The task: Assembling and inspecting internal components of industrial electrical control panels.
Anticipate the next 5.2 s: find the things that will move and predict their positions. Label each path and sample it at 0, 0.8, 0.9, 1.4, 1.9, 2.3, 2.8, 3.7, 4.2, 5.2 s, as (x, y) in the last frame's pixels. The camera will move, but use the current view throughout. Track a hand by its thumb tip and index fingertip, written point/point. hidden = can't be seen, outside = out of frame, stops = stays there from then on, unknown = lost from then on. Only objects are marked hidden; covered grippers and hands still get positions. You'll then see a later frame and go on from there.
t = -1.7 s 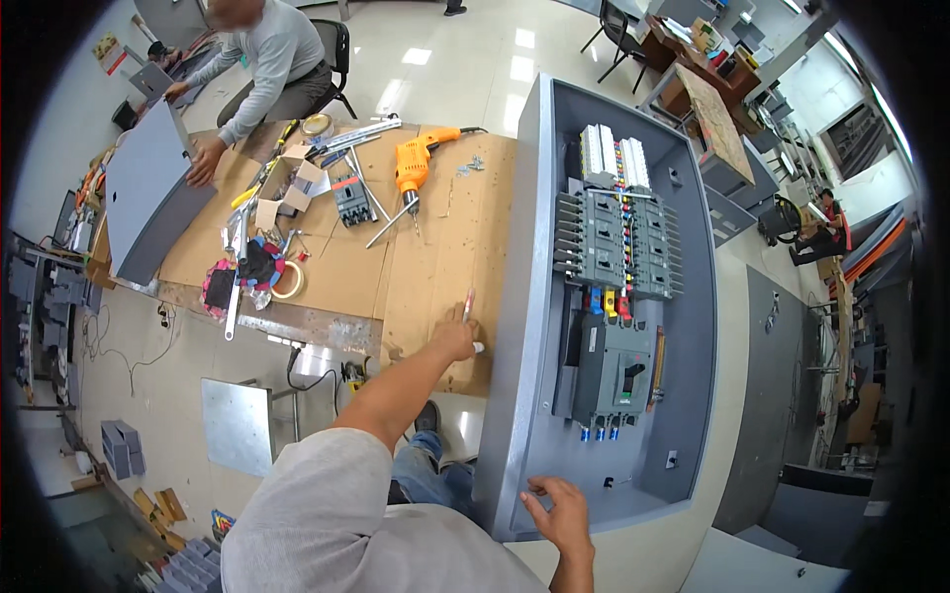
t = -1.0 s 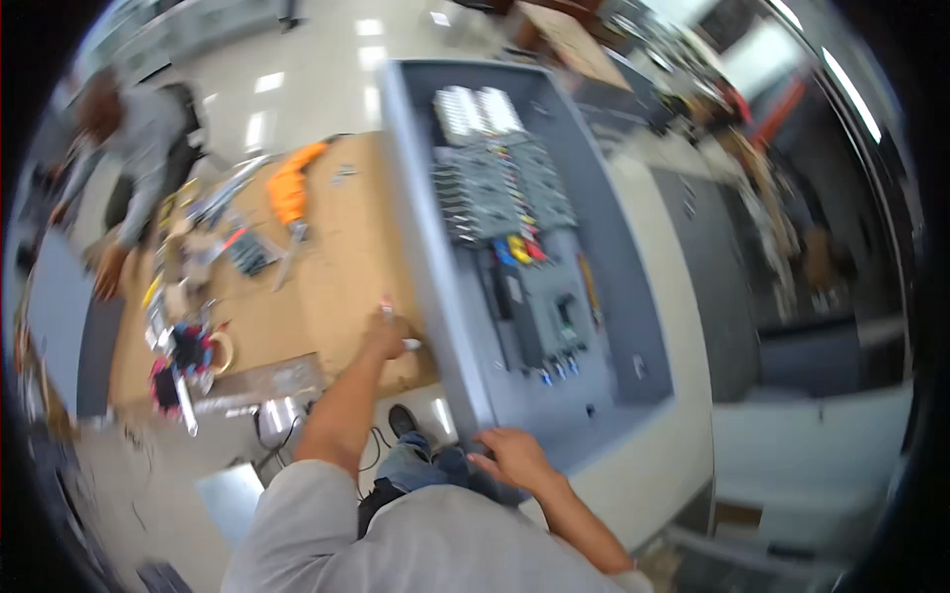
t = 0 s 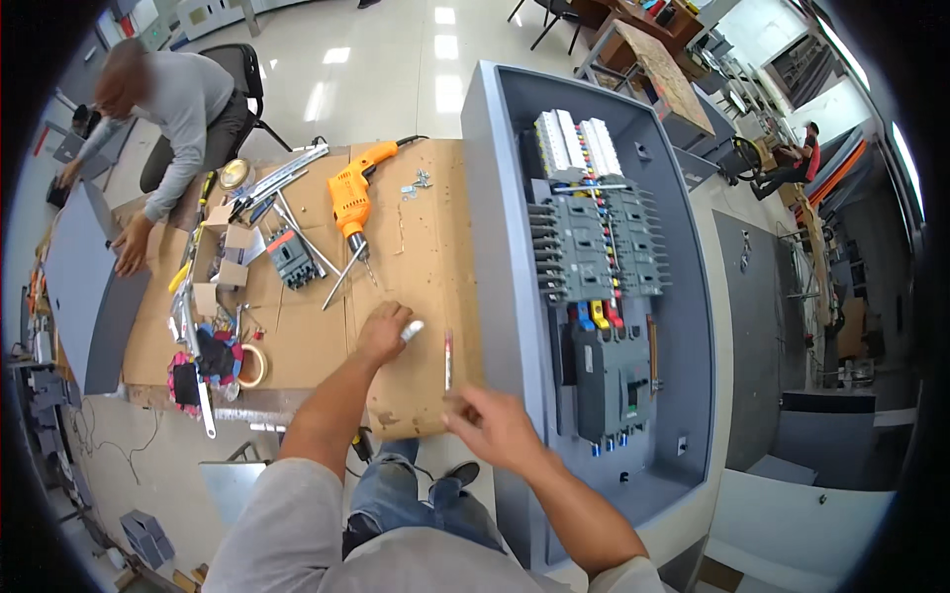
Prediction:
right hand: (447, 413)/(456, 401) (429, 197)/(436, 194) (430, 197)/(437, 195) (432, 180)/(437, 181) (440, 183)/(440, 189) (411, 198)/(416, 196) (411, 198)/(417, 196) (427, 207)/(423, 201) (420, 211)/(423, 212) (411, 209)/(419, 205)

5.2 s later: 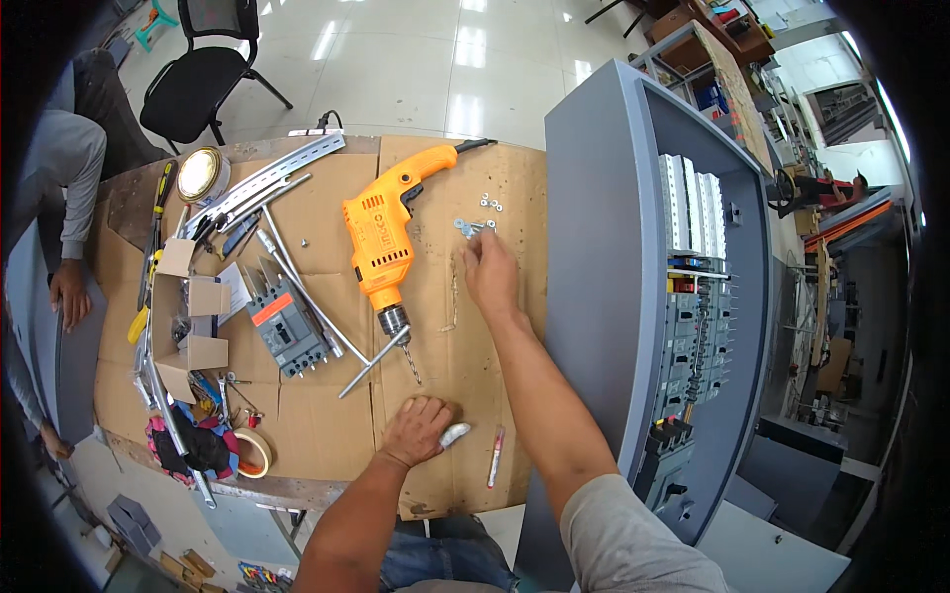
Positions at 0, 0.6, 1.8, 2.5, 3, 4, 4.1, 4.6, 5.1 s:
handful of bolts, nuts and washers: (477, 237) (495, 265) (489, 245) (493, 252) (524, 227) (519, 228) (515, 221) (516, 249) (502, 234)
right hand: (464, 248)/(475, 244) (494, 241)/(492, 249) (487, 230)/(483, 231) (487, 246)/(494, 248) (509, 224)/(511, 219) (507, 223)/(514, 224) (506, 217)/(512, 217) (531, 221)/(521, 231) (503, 231)/(506, 226)

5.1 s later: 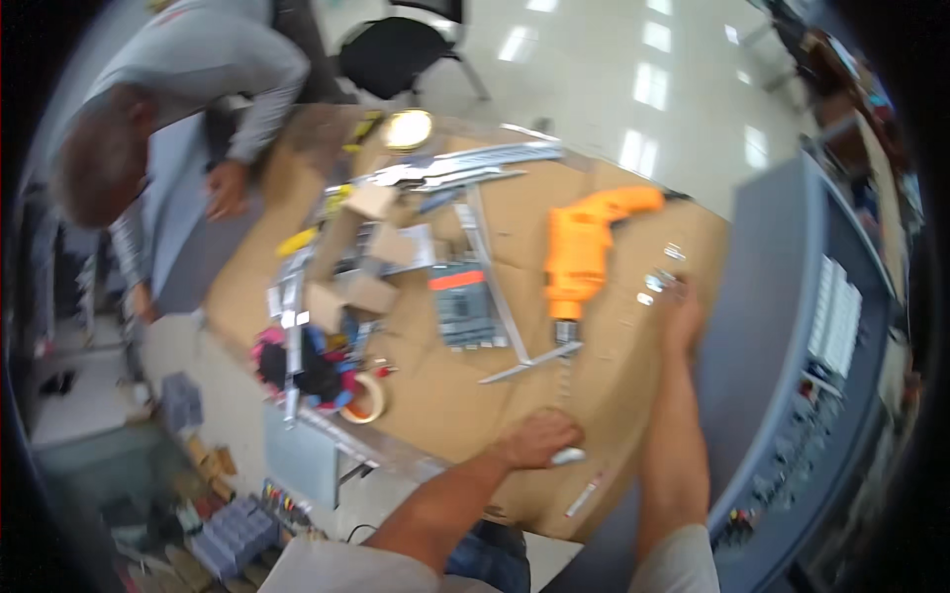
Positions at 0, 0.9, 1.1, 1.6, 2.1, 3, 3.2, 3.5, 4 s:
handful of bolts, nuts and washers: (668, 285) (667, 280) (666, 279) hidden hidden hidden hidden (541, 535) outside
left hand: (573, 453)/(571, 437) (563, 452)/(571, 434) (568, 450)/(570, 430) (564, 451)/(566, 432) (564, 449)/(563, 436) (565, 449)/(565, 434) (568, 446)/(564, 430) (561, 434)/(568, 423) (577, 584)/(584, 577)
right hand: (670, 282)/(672, 279) (618, 278)/(602, 283) (667, 272)/(664, 274) (670, 283)/(674, 280) (679, 281)/(676, 282) (675, 270)/(679, 270) (655, 326)/(654, 333) (564, 505)/(562, 506) outside

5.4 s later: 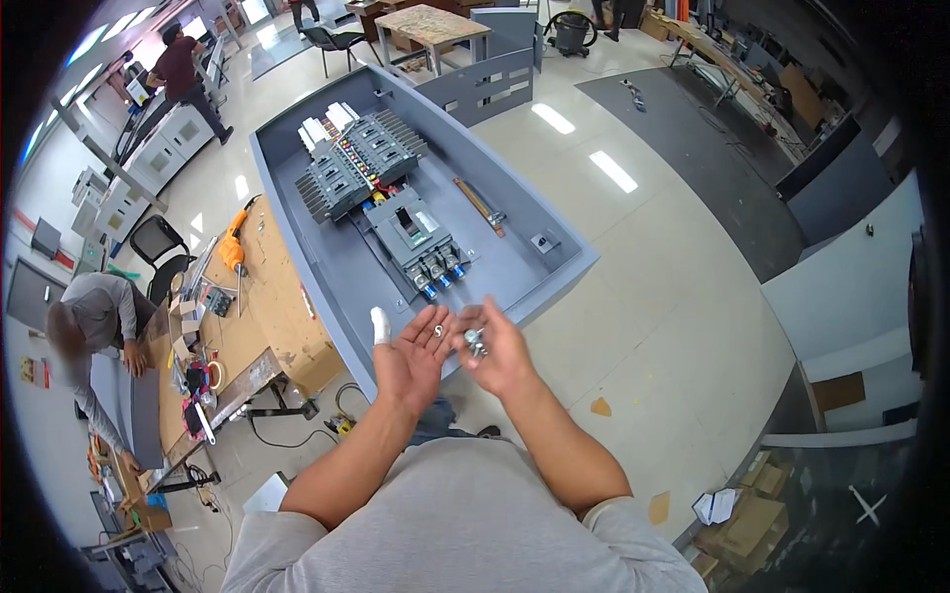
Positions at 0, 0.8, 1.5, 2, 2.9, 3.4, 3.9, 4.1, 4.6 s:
handful of bolts, nuts and washers: (475, 341) (535, 270) (557, 227) (513, 226) (551, 197) (556, 213) (538, 220) (535, 223) (539, 228)
left hand: (375, 308)/(433, 310) (427, 239)/(476, 238) (555, 207)/(552, 202) (477, 280)/(491, 254) (531, 242)/(506, 189) (552, 253)/(515, 208) (530, 262)/(495, 215) (522, 258)/(491, 215) (523, 270)/(490, 221)
right hand: (494, 297)/(469, 310) (554, 237)/(515, 254) (538, 219)/(529, 225) (510, 234)/(508, 240) (544, 181)/(540, 188) (544, 173)/(542, 173) (552, 207)/(538, 209) (549, 209)/(538, 212) (538, 207)/(528, 213)

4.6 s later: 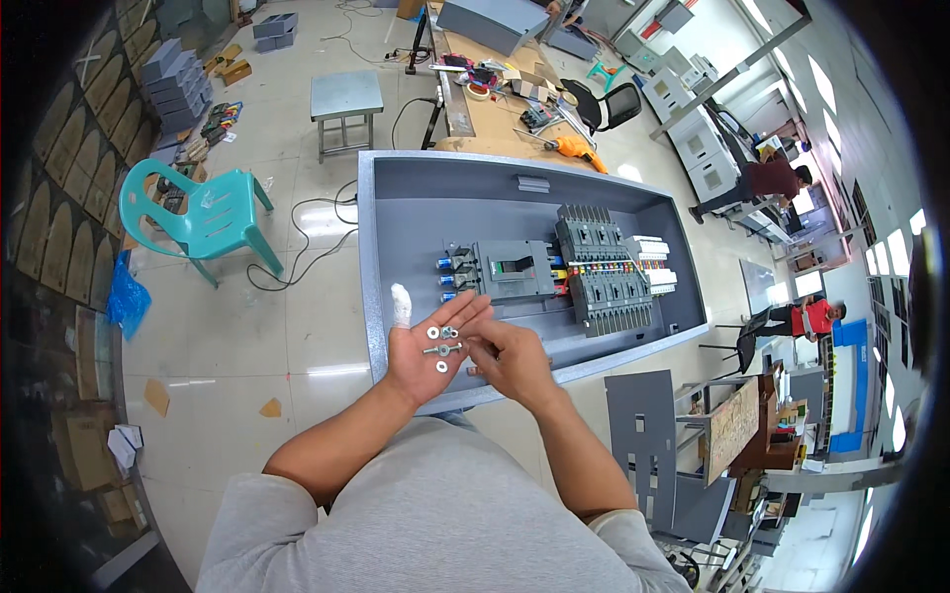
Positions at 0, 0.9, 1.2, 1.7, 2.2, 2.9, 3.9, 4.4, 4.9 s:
left hand: (406, 296)/(473, 294) (400, 294)/(478, 302) (398, 295)/(476, 301) (406, 305)/(481, 314) stops
right hand: (465, 349)/(463, 334) (453, 371)/(448, 352) (465, 365)/(466, 352) (449, 382)/(450, 372) (445, 380)/(441, 362) (446, 385)/(446, 370) (466, 335)/(472, 330) (474, 331)/(481, 333) (463, 362)/(464, 348)

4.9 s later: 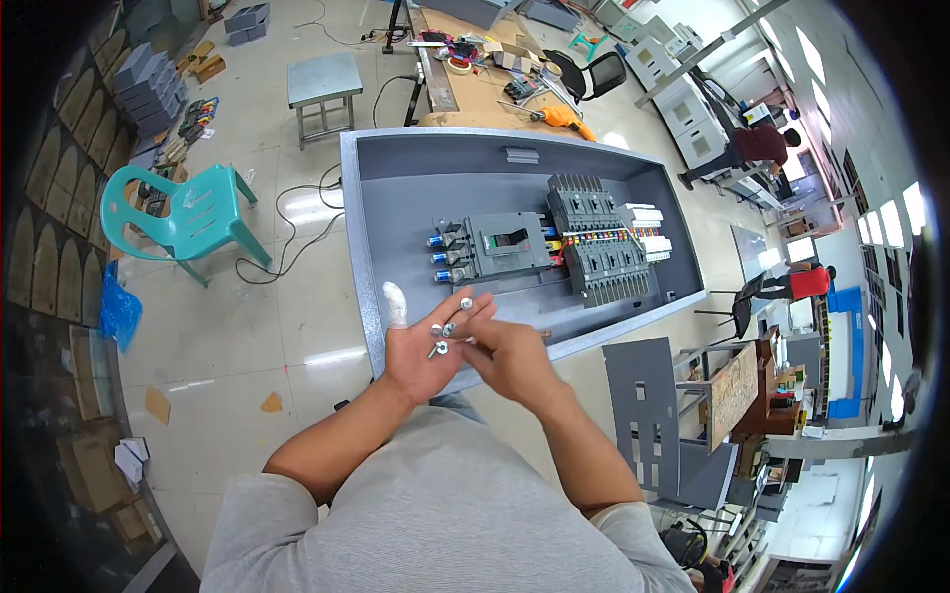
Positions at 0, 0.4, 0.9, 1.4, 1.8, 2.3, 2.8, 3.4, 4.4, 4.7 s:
right hand: (463, 343)/(464, 329) (453, 362)/(453, 343) (461, 362)/(473, 350) (459, 364)/(466, 357) (451, 368)/(450, 351) (467, 355)/(462, 340) (453, 371)/(453, 343) (456, 369)/(455, 345) (484, 331)/(497, 327) (482, 327)/(494, 322)

